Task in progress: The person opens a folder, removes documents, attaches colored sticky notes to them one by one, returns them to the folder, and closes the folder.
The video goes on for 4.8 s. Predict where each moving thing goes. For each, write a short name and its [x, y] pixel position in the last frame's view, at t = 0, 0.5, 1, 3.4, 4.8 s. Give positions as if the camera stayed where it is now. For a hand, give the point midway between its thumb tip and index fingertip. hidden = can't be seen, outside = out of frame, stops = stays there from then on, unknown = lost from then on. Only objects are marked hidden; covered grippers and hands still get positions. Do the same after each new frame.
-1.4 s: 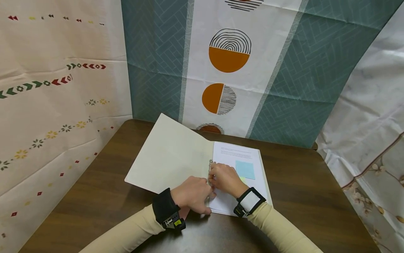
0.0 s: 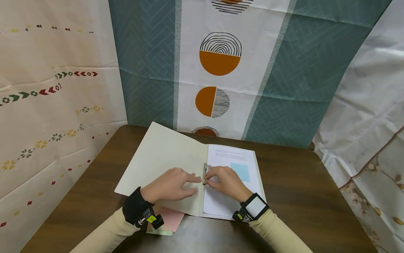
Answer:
cream folder with metal clip: [186, 164] [186, 164] [186, 164] hidden [212, 176]
left hand: [196, 186] [168, 167] [130, 151] unknown
right hand: [204, 182] [215, 179] [229, 178] [245, 188] [240, 186]

